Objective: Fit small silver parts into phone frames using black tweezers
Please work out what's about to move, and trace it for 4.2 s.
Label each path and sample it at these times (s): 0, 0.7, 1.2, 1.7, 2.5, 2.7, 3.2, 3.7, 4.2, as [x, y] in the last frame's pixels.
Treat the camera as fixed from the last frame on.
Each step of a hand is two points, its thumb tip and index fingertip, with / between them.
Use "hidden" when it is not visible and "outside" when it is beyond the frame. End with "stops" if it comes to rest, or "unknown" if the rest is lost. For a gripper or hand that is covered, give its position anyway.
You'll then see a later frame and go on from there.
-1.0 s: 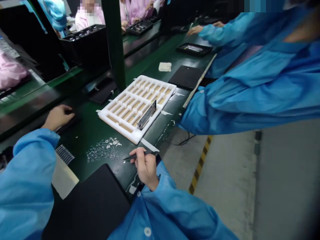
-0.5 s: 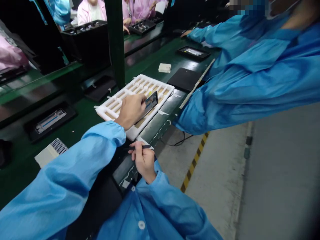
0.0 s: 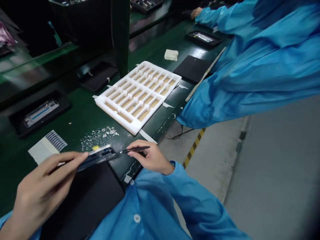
black tweezers: [135, 149] [129, 141] [131, 141] [130, 141] [118, 160] [107, 167] [106, 166] [107, 168] [108, 171]
phone frame with blue strips: [95, 158] [93, 179] [94, 180] [94, 180] [87, 192] stops
left hand: [72, 174]/[86, 157] [76, 197]/[89, 182] [78, 197]/[90, 182] [78, 197]/[90, 182] [85, 182]/[94, 176] [89, 177]/[98, 173] [89, 178]/[98, 174] [90, 177]/[97, 175] [92, 177]/[96, 176]
right hand: [129, 153]/[126, 151] [117, 145]/[123, 147] [122, 143]/[126, 141] [121, 146]/[125, 144] [106, 167]/[107, 166] [96, 175]/[96, 174] [97, 173]/[96, 173] [99, 173]/[96, 173] [100, 175]/[95, 174]

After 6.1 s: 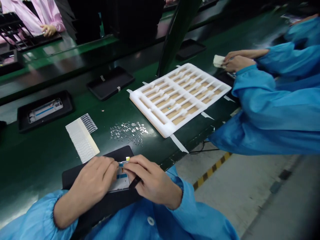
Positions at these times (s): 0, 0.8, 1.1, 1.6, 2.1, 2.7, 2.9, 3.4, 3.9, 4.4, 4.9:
black tweezers: [135, 181] [137, 171] [134, 171] [152, 160] [153, 160] [152, 165] [140, 171] [136, 171] [132, 178] [152, 170] [146, 165]
phone frame with blue strips: [118, 177] [117, 176] [118, 176] [121, 174] [127, 173] [126, 172] [122, 174] [120, 175] [120, 174] stops
thin white strip: hidden hidden hidden [134, 149] [137, 148] [134, 154] [125, 161] hidden hidden hidden hidden
left hand: [116, 169]/[117, 166] [109, 172]/[114, 167] [110, 173]/[117, 166] [121, 168]/[126, 161] [131, 164]/[131, 160] [119, 165]/[124, 159] [111, 170]/[115, 165] [111, 173]/[120, 165] [112, 171]/[121, 163] [113, 171]/[121, 165] [117, 170]/[123, 164]
right hand: [134, 170]/[122, 168] [140, 161]/[130, 163] [137, 162]/[129, 162] [146, 151]/[142, 154] [148, 150]/[144, 153] [147, 155]/[141, 156] [143, 161]/[134, 162] [138, 161]/[131, 163] [134, 166]/[129, 162] [142, 162]/[138, 158] [135, 162]/[134, 159]

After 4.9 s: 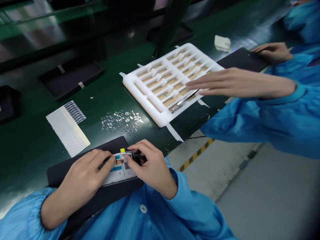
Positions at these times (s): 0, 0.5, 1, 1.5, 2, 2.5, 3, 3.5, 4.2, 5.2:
black tweezers: [140, 157] [140, 155] [141, 158] [141, 165] [140, 167] [139, 168] [140, 167] [140, 166] [141, 165] [139, 167]
left hand: [109, 164]/[115, 158] [114, 164]/[122, 156] [116, 164]/[123, 155] [116, 164]/[123, 156] [115, 163]/[123, 156] [116, 166]/[123, 157] [116, 166]/[123, 156] [116, 166]/[123, 156] [116, 166]/[123, 155] [114, 166]/[120, 156]
right hand: [129, 155]/[128, 151] [129, 153]/[131, 155] [130, 154]/[131, 150] [140, 165]/[126, 155] [137, 164]/[126, 155] [137, 167]/[124, 154] [137, 170]/[123, 155] [138, 166]/[125, 155] [139, 165]/[126, 154] [137, 168]/[125, 155]

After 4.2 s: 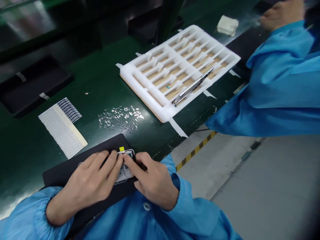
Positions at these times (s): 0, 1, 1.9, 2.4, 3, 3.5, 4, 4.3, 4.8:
black tweezers: [142, 165] [139, 168] [136, 167] [178, 160] [162, 150] [159, 147] [211, 142] [174, 129] [155, 138]
phone frame with blue strips: [116, 169] [114, 171] [109, 171] [31, 104] outside stops
phone frame with blue strips: [193, 87] [193, 87] [193, 87] [193, 87] [193, 87] [204, 75] [128, 148] [104, 166] [108, 164]
left hand: [114, 168]/[122, 156] [112, 169]/[118, 157] [105, 190]/[100, 161] [28, 117]/[14, 105] [111, 89]/[110, 83] [212, 72]/[205, 71] [98, 152]/[130, 140] [81, 184]/[101, 170] [84, 189]/[102, 172]
right hand: [139, 166]/[124, 154] [137, 169]/[123, 155] [134, 166]/[121, 156] [163, 146]/[160, 143] [158, 141]/[154, 139] [156, 142]/[153, 138] [232, 130]/[195, 133] [161, 127]/[159, 127] [144, 136]/[144, 134]

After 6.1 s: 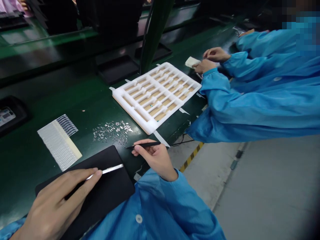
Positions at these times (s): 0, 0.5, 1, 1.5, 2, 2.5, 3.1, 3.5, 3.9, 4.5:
black tweezers: [144, 145] [123, 164] [119, 162] [120, 161] [122, 162] [122, 170] [120, 171] [127, 165] [128, 162] [131, 184]
phone frame with blue strips: [103, 173] [97, 185] [97, 184] [97, 184] [99, 183] [99, 183] [95, 186] stops
left hand: [83, 193]/[97, 177] [97, 169]/[105, 166] [97, 169]/[105, 167] [101, 169]/[105, 167] [100, 168]/[104, 168] [100, 167]/[105, 167] [93, 173]/[101, 160] [72, 138]/[72, 136] [72, 138]/[71, 140] [97, 179]/[98, 179]
right hand: [134, 146]/[134, 145] [110, 170]/[109, 170] [108, 168]/[106, 169] [108, 166]/[107, 167] [111, 165]/[108, 166] [112, 170]/[104, 169] [111, 171]/[104, 171] [114, 166]/[110, 165] [116, 162]/[111, 161] [109, 178]/[106, 178]

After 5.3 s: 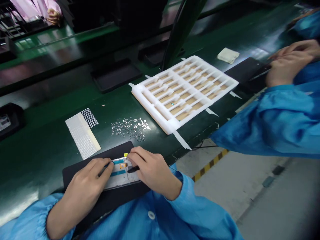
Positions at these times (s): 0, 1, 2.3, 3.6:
black tweezers: [134, 169] [177, 154] [173, 141] [165, 145]
phone frame with blue strips: [118, 173] [118, 172] [101, 79] [101, 79]
left hand: [108, 172]/[114, 164] [116, 186]/[113, 171] [142, 121]/[136, 118] [136, 170]/[135, 173]
right hand: [139, 158]/[129, 159] [183, 152]/[161, 146] [162, 137]/[160, 137] [154, 145]/[152, 144]

